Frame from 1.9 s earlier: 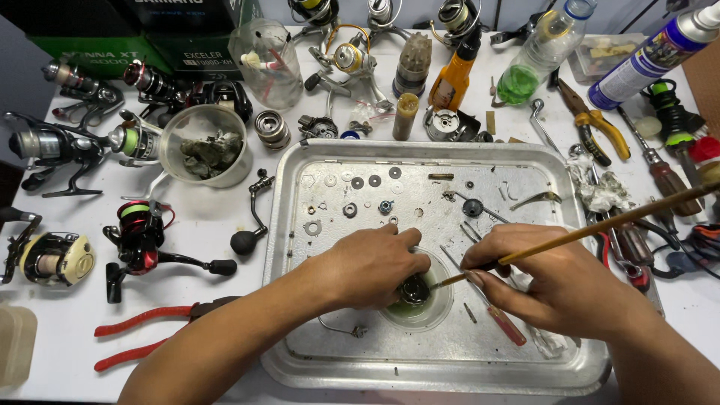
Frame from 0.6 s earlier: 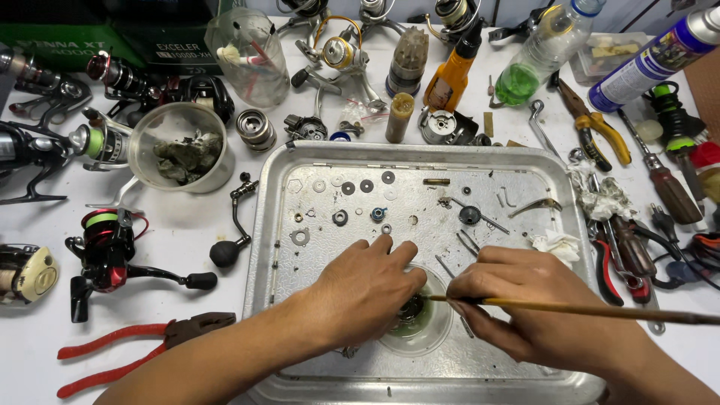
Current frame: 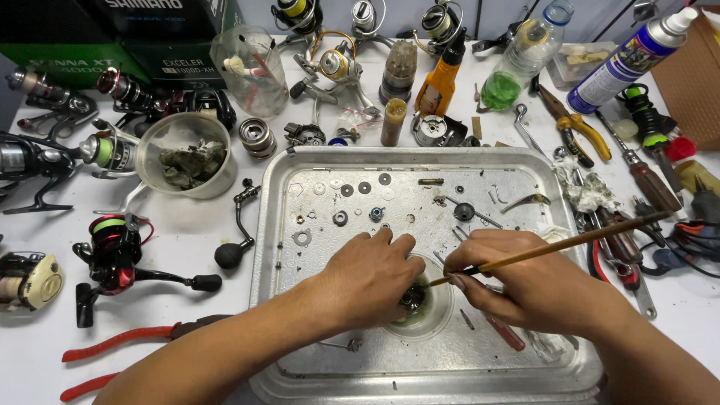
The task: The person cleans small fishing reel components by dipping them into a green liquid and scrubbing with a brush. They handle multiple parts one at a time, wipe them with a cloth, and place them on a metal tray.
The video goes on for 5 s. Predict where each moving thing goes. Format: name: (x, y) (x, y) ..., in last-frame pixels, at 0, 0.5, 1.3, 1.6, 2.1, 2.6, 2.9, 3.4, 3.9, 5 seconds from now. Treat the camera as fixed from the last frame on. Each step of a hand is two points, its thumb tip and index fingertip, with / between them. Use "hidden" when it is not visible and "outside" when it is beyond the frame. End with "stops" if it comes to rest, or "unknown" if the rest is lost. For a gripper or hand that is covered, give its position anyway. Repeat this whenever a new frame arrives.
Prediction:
long wooden-handled brush: (546, 249) (544, 252) (574, 291) (573, 296) (574, 306) (576, 320) (572, 334) (576, 323) (577, 330) (566, 350)
small dark metal reel part: (413, 297) (410, 294) (419, 288) (418, 288) (416, 286) (413, 282) stops
left hand: (404, 310)/(408, 272) (406, 314)/(398, 270) (399, 279)/(405, 267) (401, 270)/(408, 265) (401, 266)/(404, 263) (397, 268)/(399, 262) (400, 270)/(399, 260) (398, 270)/(399, 262) (401, 268)/(401, 261) (397, 272)/(399, 258)
right hand: (456, 282)/(450, 275) (456, 285)/(449, 275) (466, 300)/(459, 295) (468, 294)/(459, 287) (464, 291)/(451, 287) (458, 289)/(444, 290) (453, 300)/(439, 294) (469, 288)/(450, 293) (463, 305)/(447, 304) (456, 303)/(440, 299)

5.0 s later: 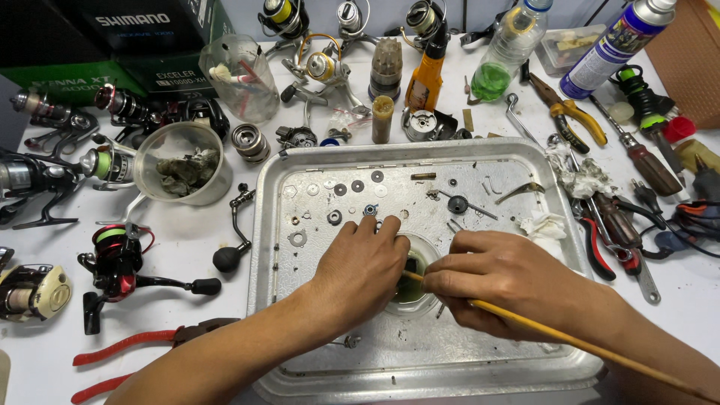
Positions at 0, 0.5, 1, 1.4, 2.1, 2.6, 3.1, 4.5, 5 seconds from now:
long wooden-handled brush: (551, 333) (560, 335) (560, 335) (561, 336) (544, 336) (551, 335) (535, 336) (529, 336) (526, 336)
right hand: (442, 291)/(427, 289) (443, 297)/(426, 294) (437, 298)/(421, 291) (439, 300)/(423, 297) (445, 291)/(426, 284) (454, 285)/(438, 287) (453, 290)/(443, 289) (449, 290)/(428, 289) (446, 291)/(450, 294)

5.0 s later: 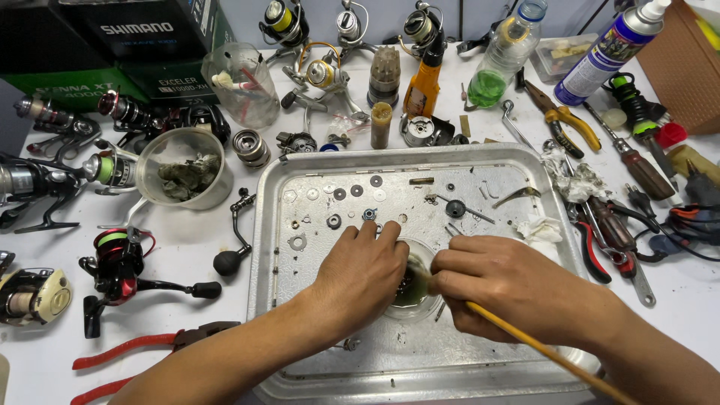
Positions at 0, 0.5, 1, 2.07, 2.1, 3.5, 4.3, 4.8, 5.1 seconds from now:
long wooden-handled brush: (522, 336) (522, 336) (551, 337) (556, 334) (555, 332) (563, 305) (565, 285) (567, 293) (565, 321)
small dark metal reel part: (405, 281) (406, 280) (406, 279) (406, 274) (408, 274) (405, 259) (398, 254) (393, 255) (391, 255)
small clear plastic cup of green liquid: (409, 281) (409, 281) (409, 281) (409, 281) (409, 281) (395, 258) (400, 265) stops
left hand: (391, 262)/(390, 262) (392, 263)/(391, 262) (393, 262)/(390, 262) (393, 264)/(391, 261) (393, 262)/(391, 260) (386, 253)/(390, 248) (379, 243)/(380, 240) (376, 240)/(378, 237) (373, 242)/(373, 237)
right hand: (444, 293)/(448, 296) (448, 291)/(444, 295) (442, 296)/(421, 291) (441, 302)/(418, 298) (443, 302)/(418, 299) (441, 289)/(425, 289) (448, 273)/(430, 276) (440, 273)/(425, 269) (440, 279)/(424, 264)

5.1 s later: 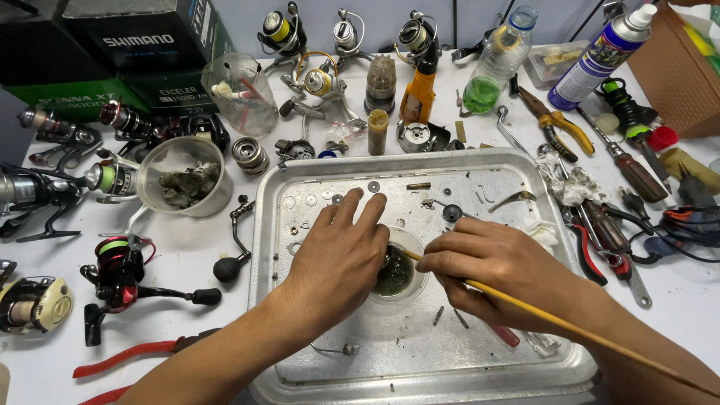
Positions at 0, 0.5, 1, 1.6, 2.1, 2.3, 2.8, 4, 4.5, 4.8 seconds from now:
long wooden-handled brush: (557, 322) (558, 317) (554, 324) (550, 327) (550, 324) (553, 321) (557, 319) (496, 331) (515, 302) (510, 293)
right hand: (435, 281)/(419, 267) (441, 280)/(422, 272) (441, 291)/(421, 274) (441, 292)/(414, 279) (442, 297)/(412, 290) (437, 290)/(417, 283) (427, 281)/(418, 271) (427, 294)/(414, 280) (415, 281)/(411, 274) (415, 281)/(411, 277)

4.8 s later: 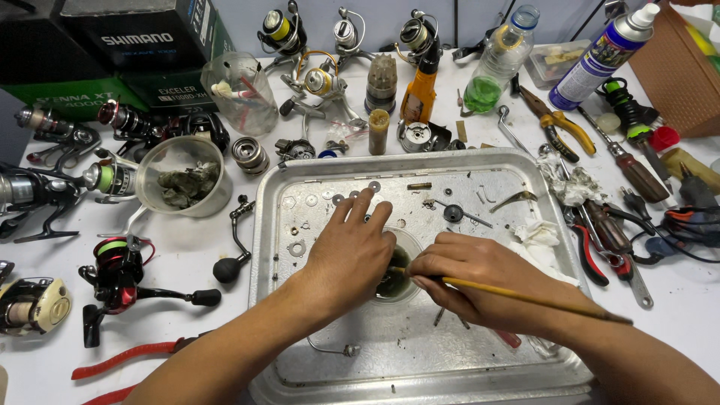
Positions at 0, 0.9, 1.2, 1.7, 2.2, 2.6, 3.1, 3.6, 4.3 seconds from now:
long wooden-handled brush: (512, 294) (529, 284) (506, 317) (561, 271) (565, 274) (561, 296) (555, 293) (546, 307) (517, 307)
left hand: (381, 254)/(382, 245) (384, 252)/(383, 245) (385, 249)/(381, 245) (380, 246)/(384, 242) (384, 255)/(383, 254) stops
right hand: (416, 282)/(412, 277) (419, 276)/(411, 267) (428, 280)/(412, 283) (443, 268)/(435, 268) (441, 267)/(433, 265) (437, 273)/(423, 265) (434, 273)/(423, 265) (432, 274)/(421, 266) (418, 279)/(410, 273)

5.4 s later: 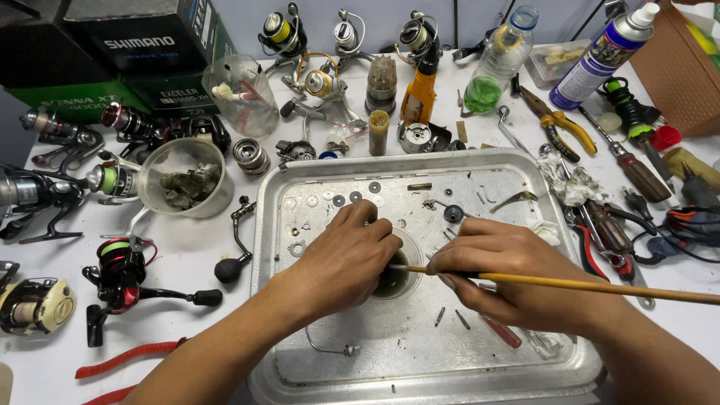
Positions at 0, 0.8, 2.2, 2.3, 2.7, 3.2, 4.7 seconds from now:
long wooden-handled brush: (556, 283) (554, 305) (552, 325) (550, 328) (518, 334) (525, 333) (549, 265)
right hand: (444, 276)/(426, 271) (435, 287)/(422, 278) (438, 284)/(419, 271) (433, 291)/(416, 279) (433, 289)/(422, 282) (432, 285)/(423, 281) (428, 271)/(423, 267)

